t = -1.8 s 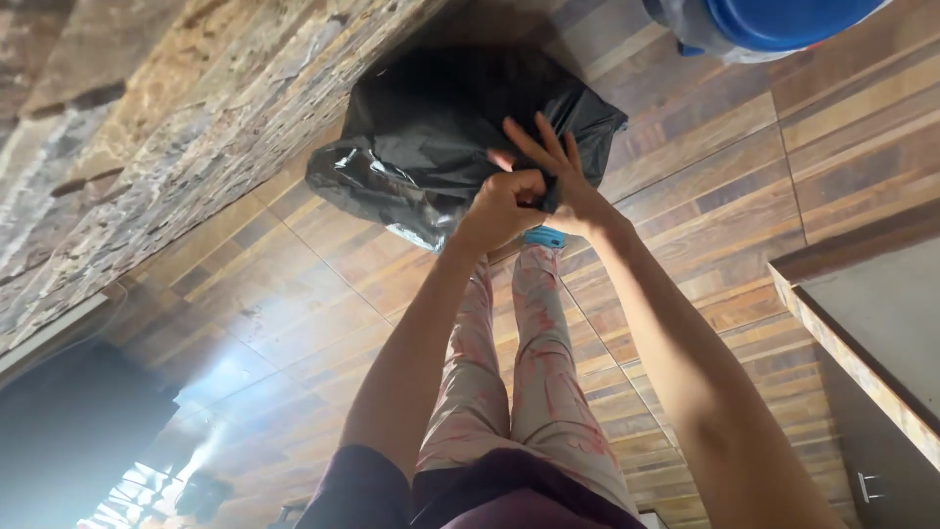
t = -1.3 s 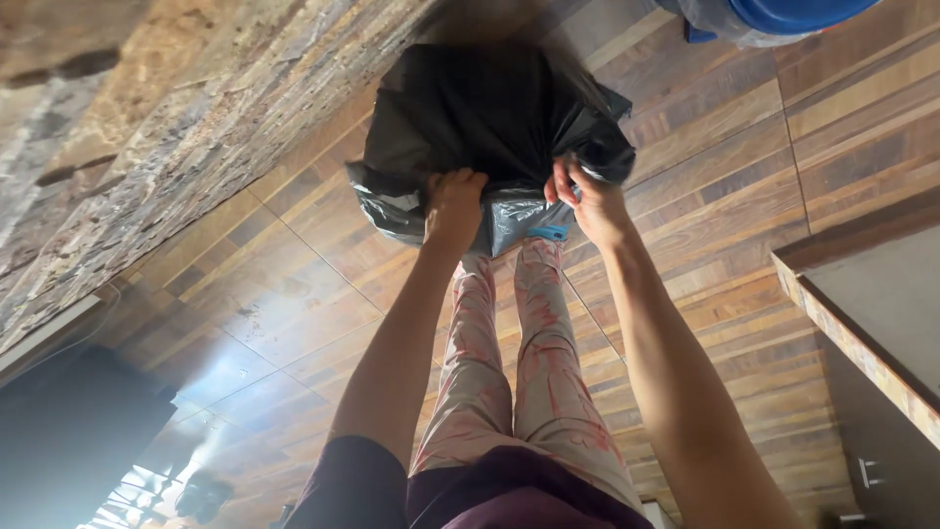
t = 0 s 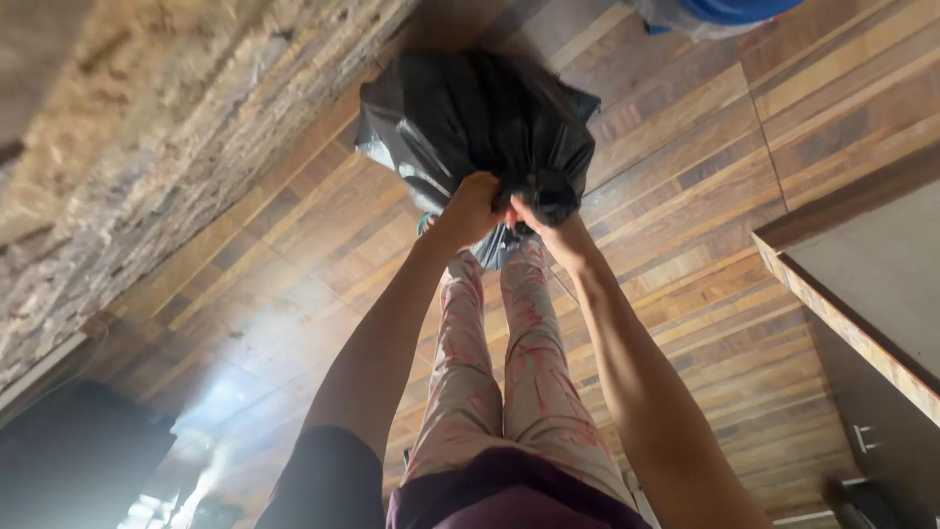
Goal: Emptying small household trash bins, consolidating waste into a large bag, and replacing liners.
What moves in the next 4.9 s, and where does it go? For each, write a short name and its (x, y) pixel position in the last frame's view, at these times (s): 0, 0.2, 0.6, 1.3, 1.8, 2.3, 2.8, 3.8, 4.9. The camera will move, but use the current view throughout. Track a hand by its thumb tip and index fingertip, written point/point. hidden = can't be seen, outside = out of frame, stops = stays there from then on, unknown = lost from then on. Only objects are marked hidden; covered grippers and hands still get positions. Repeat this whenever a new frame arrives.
left hand: (515, 218)/(510, 200) (466, 173)/(480, 177) (534, 223)/(526, 188) (522, 210)/(524, 183) (521, 231)/(517, 200) (491, 232)/(505, 205) (484, 235)/(495, 212) (489, 235)/(499, 218) (503, 246)/(519, 216)
right hand: (517, 200)/(514, 210) (565, 159)/(539, 156) (526, 198)/(517, 195) (528, 218)/(543, 197) (540, 196)/(541, 200) (496, 233)/(492, 189) (500, 212)/(496, 195) (517, 232)/(505, 222) (494, 260)/(504, 244)

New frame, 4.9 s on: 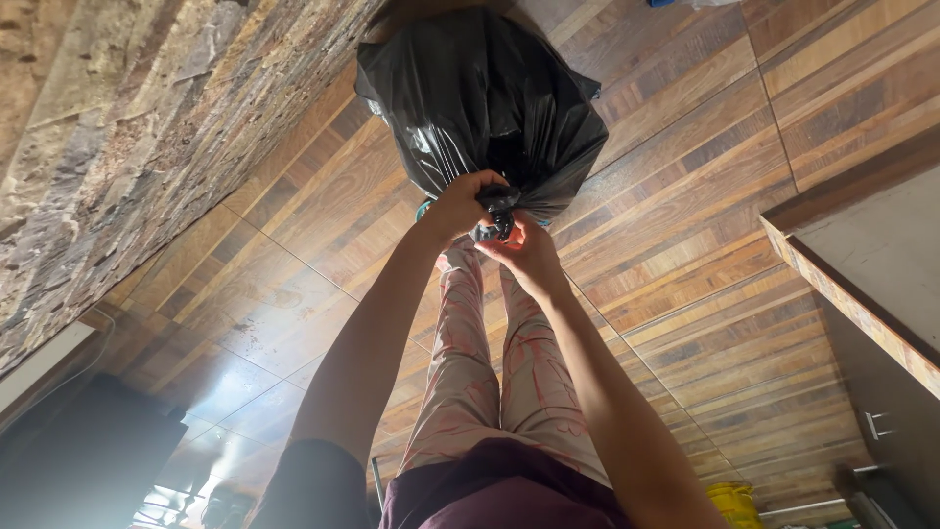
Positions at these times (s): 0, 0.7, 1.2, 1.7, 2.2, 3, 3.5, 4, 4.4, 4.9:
left hand: (495, 225)/(511, 194) (469, 172)/(478, 168) (498, 172)/(508, 158) (466, 146)/(477, 155) (495, 207)/(494, 196) (497, 199)/(511, 181) (493, 196)/(504, 183) (514, 215)/(512, 210) (502, 203)/(504, 199) (491, 189)/(492, 176)
right hand: (484, 240)/(495, 223) (532, 227)/(537, 243) (540, 208)/(536, 199) (556, 191)/(549, 208) (523, 185)/(524, 161) (527, 184)/(531, 178) (504, 202)/(505, 190) (524, 213)/(525, 214) (519, 220)/(515, 226) (485, 223)/(508, 179)

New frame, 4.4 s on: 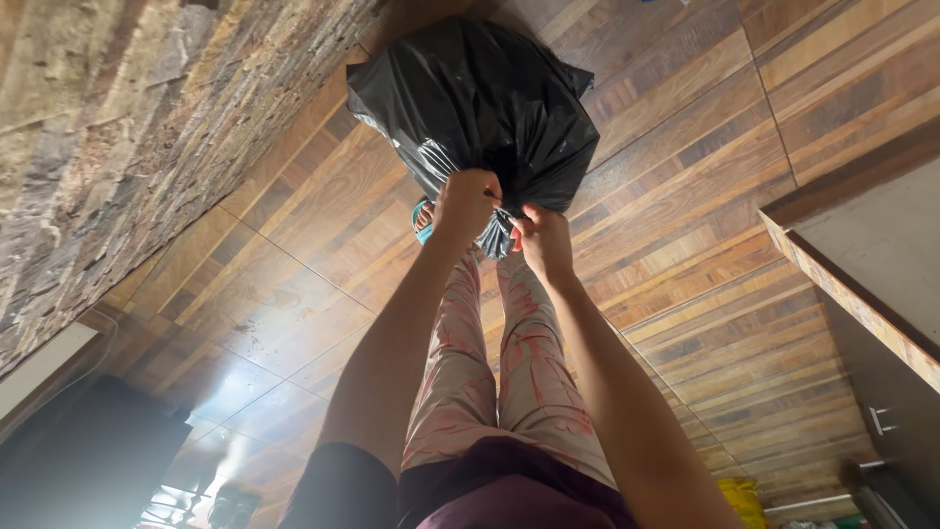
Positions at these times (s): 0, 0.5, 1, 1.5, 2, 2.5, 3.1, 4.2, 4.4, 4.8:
black trash bag: (474, 115) (471, 107) (475, 191) outside hidden hidden hidden outside outside outside
left hand: (497, 198)/(499, 193) (484, 183)/(486, 170) (386, 337)/(391, 329) (429, 520)/(442, 501) unknown
right hand: (515, 214)/(510, 221) (479, 218)/(501, 172) (513, 250)/(532, 241) outside unknown

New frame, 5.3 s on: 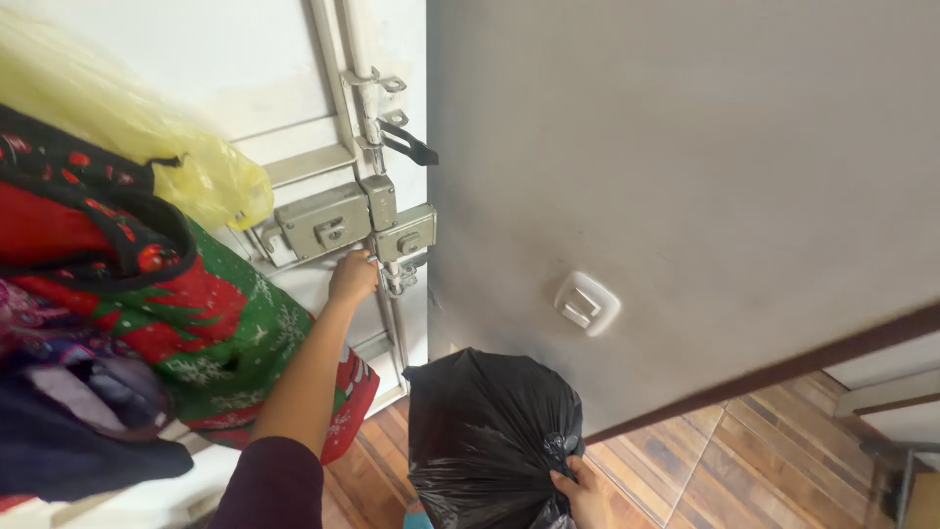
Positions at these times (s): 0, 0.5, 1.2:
black trash bag: (495, 438) (529, 353) (525, 385)
white metal door: (235, 272) (194, 310) (189, 444)
left hand: (374, 262)/(376, 266) (373, 263)/(372, 255) (260, 438)/(198, 459)
right hand: (554, 468)/(554, 461) (573, 324)/(569, 325) (567, 358)/(562, 359)

